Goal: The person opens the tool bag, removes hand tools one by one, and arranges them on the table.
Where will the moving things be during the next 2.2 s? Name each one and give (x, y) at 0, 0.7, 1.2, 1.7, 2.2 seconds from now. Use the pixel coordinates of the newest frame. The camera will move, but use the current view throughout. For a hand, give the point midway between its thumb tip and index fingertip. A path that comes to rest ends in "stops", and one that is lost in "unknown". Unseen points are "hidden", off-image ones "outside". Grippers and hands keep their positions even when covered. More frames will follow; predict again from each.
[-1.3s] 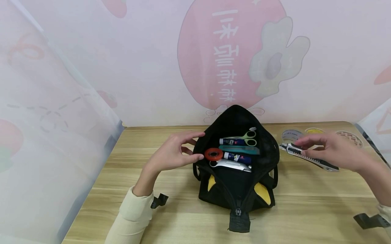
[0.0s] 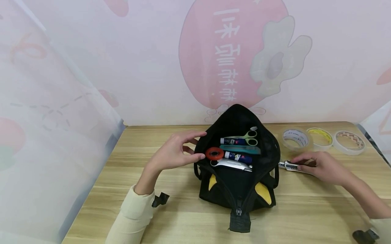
right hand: (287, 164) (289, 159) (280, 146) (265, 136) unknown

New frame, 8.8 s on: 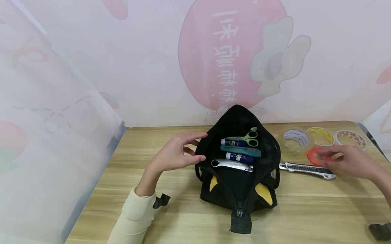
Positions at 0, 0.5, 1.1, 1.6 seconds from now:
right hand: (310, 158) (306, 149) (294, 142) unknown

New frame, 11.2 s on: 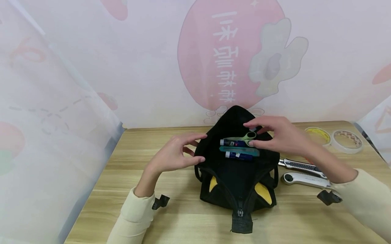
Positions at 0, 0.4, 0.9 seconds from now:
right hand: (239, 135) (224, 141) unknown

